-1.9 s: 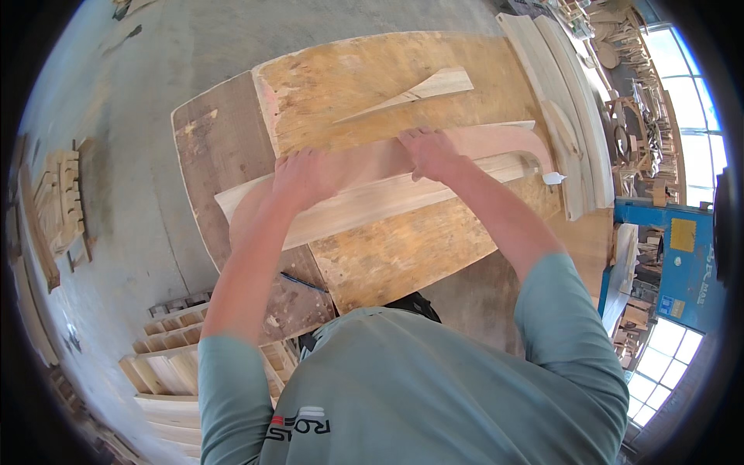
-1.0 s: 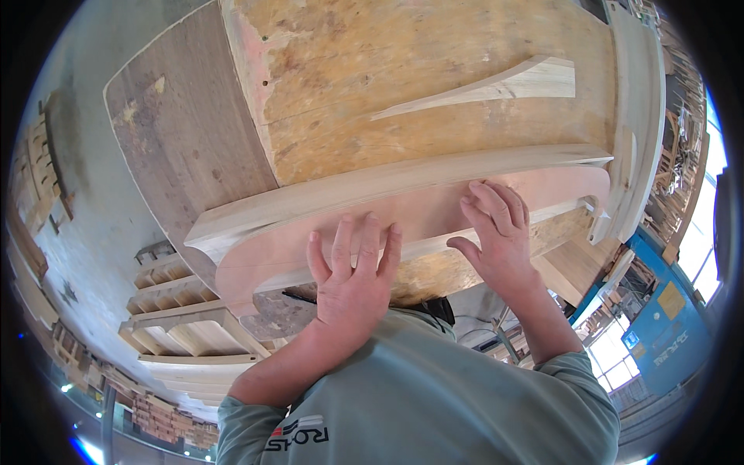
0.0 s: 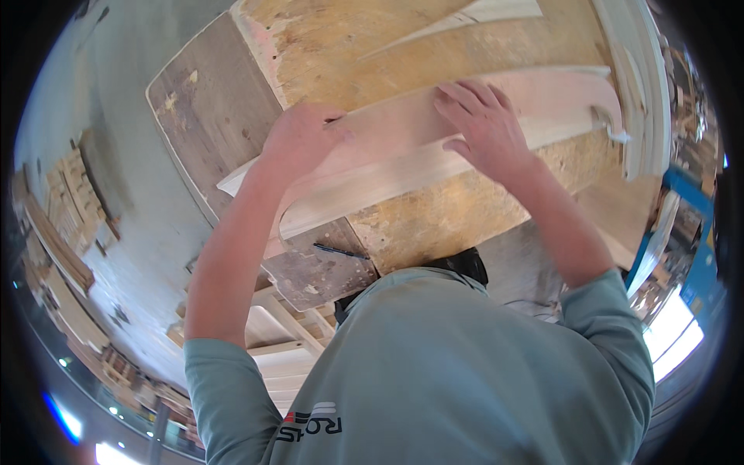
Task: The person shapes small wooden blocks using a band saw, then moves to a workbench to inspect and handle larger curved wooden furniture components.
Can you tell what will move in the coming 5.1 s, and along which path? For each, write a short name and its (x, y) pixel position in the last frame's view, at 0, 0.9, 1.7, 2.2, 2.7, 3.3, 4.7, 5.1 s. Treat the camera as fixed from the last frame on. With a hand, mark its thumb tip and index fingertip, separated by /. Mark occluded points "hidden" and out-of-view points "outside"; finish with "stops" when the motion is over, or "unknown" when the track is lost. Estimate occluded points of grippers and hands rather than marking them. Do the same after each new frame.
long curved pinkish plywood template: (401, 124) (382, 70) (446, 21) (451, 38) (456, 51) (403, 86) (273, 176) (273, 176)
small curved wooden block: hidden (309, 198) (309, 198) (309, 198) (309, 198) hidden (355, 211) (349, 207)
left hand: (346, 134)/(338, 118) (290, 86)/(285, 78) (264, 67)/(261, 46) (276, 74)/(280, 55) (290, 84)/(287, 68) (301, 98)/(286, 96) (275, 257)/(284, 245) (282, 262)/(287, 254)
right hand: (455, 141)/(445, 104) (356, 295)/(357, 287) (335, 270)/(340, 259) (336, 269)/(339, 259) (336, 272)/(340, 261) (360, 301)/(363, 295) (386, 227)/(385, 205) (378, 226)/(377, 213)

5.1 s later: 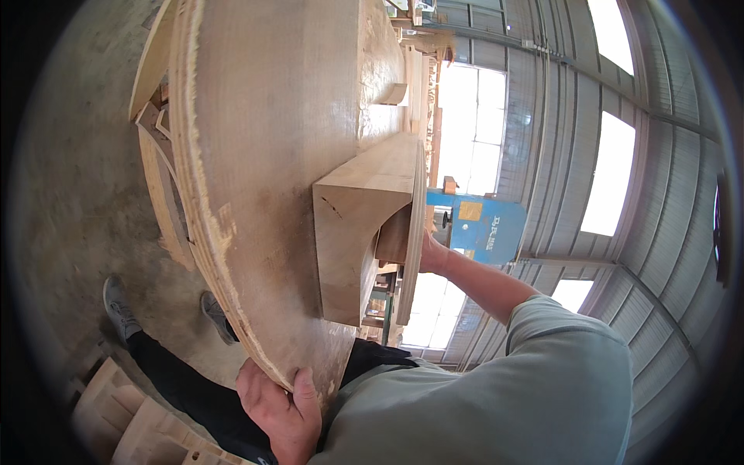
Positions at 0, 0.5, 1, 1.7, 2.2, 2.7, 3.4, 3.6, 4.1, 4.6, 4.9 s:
long curved pinkish plywood template: (418, 186) (418, 186) (411, 171) (354, 137) (417, 153) stops
small curved wooden block: (393, 236) (385, 241) (394, 258) (353, 221) (420, 298) (425, 303) (414, 296) (408, 290) (412, 273) (410, 261) (410, 257)
left hand: (306, 374)/(286, 365) (282, 389)/(256, 389) (374, 265)/(345, 248) (346, 218)/(310, 213) (432, 306)/(420, 300) (431, 312)/(425, 306) (411, 295)/(407, 295) (406, 291)/(403, 290) (408, 261)/(405, 259) (406, 249)/(406, 248) (405, 249)/(406, 248)
right hand: (382, 259)/(378, 247) (376, 256)/(370, 241) (336, 273)/(351, 245) (352, 258)/(347, 249) (429, 316)/(422, 317) (428, 314)/(425, 310) (413, 300)/(409, 298) (409, 295)/(406, 293) (404, 274)/(403, 273) (402, 262)/(401, 262) (403, 258)/(401, 258)

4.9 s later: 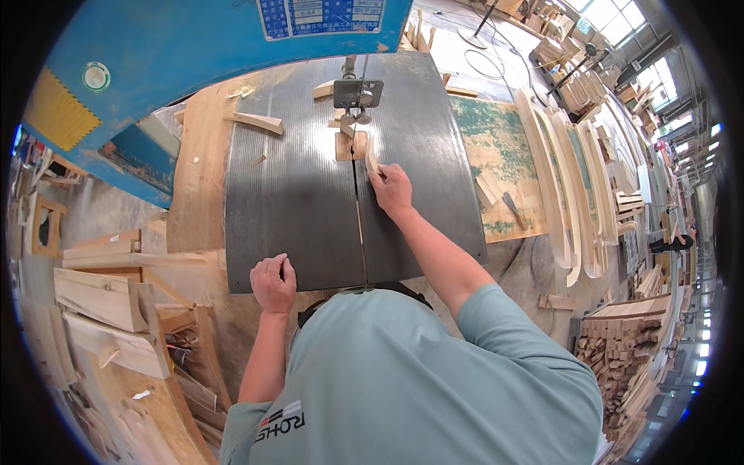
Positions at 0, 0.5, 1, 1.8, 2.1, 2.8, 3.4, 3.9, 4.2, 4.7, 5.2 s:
small curved wooden block: (371, 159) (363, 148) (364, 147) (363, 159) (365, 159) (366, 151) (378, 161) (387, 158) (380, 148) (369, 145) (367, 158)
right hand: (371, 173)/(376, 170) (362, 164)/(370, 161) (360, 164)/(368, 162) (363, 174)/(371, 176) (369, 180)/(373, 177) (367, 162)/(372, 162) (380, 174)/(380, 173) (391, 165)/(388, 169) (385, 159)/(388, 161) (373, 152)/(379, 152) (373, 168)/(375, 169)

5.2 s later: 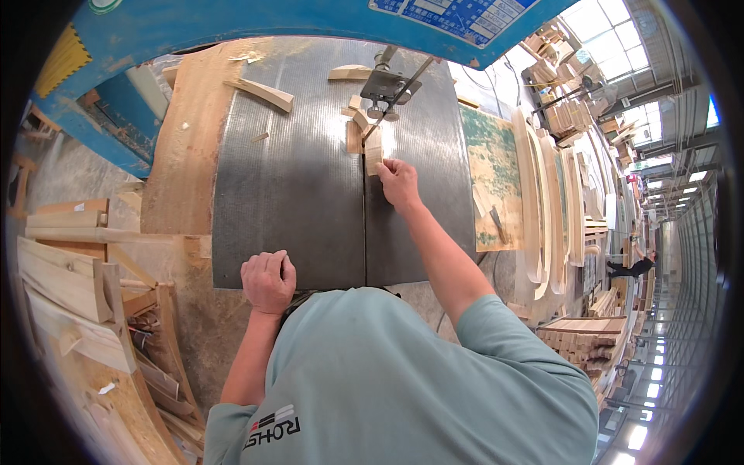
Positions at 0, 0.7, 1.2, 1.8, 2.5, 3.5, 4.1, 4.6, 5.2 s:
small curved wooden block: (373, 152) (372, 144) (376, 159) (387, 150) (375, 155) (376, 159) (378, 165) (392, 163) (371, 157)
right hand: (379, 164)/(378, 164) (376, 153)/(376, 153) (379, 170)/(377, 170) (390, 162)/(386, 165) (378, 168)/(377, 167) (381, 173)/(378, 170) (383, 178)/(381, 175) (397, 177)/(392, 177) (372, 167)/(373, 168)

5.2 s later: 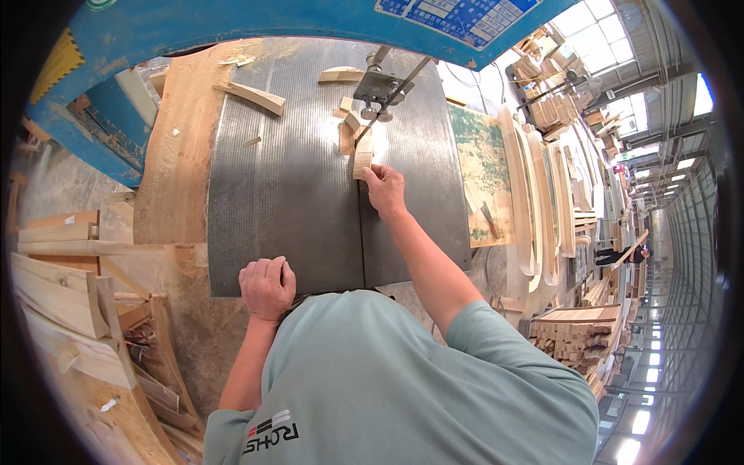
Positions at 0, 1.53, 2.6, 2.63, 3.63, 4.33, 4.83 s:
long curved pinkish plywood template: hidden hidden outside outside outside outside (145, 459)
small curved wooden block: (363, 158) (357, 179) (268, 421) (273, 425) outside outside outside
left hand: (284, 264)/(283, 261) (284, 264)/(283, 262) (284, 429)/(281, 424) (286, 433)/(281, 430) outside outside outside
right hand: (365, 169)/(365, 169) (362, 196)/(361, 194) (299, 431)/(276, 424) (297, 434)/(273, 427) outside outside outside

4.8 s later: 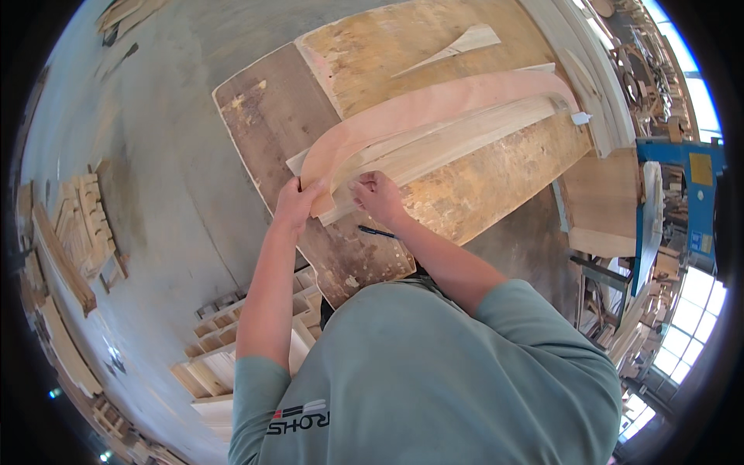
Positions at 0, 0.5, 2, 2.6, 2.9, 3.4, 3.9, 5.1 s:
long curved pinkish plywood template: (424, 107) (430, 110) (425, 114) (427, 112) (425, 113) (424, 115) (433, 113) (412, 123)
left hand: (323, 180)/(318, 178) (325, 187)/(323, 182) (318, 178)/(325, 177) (316, 179)/(323, 178) (317, 180)/(323, 176) (311, 182)/(310, 180) (371, 132)/(367, 118) (374, 124)/(371, 118)
right hand: (354, 183)/(360, 182) (347, 179)/(359, 180) (339, 183)/(342, 186) (343, 177)/(344, 177) (344, 177)/(344, 176) (352, 182)/(348, 183) (423, 135)/(418, 104) (433, 142)/(421, 101)

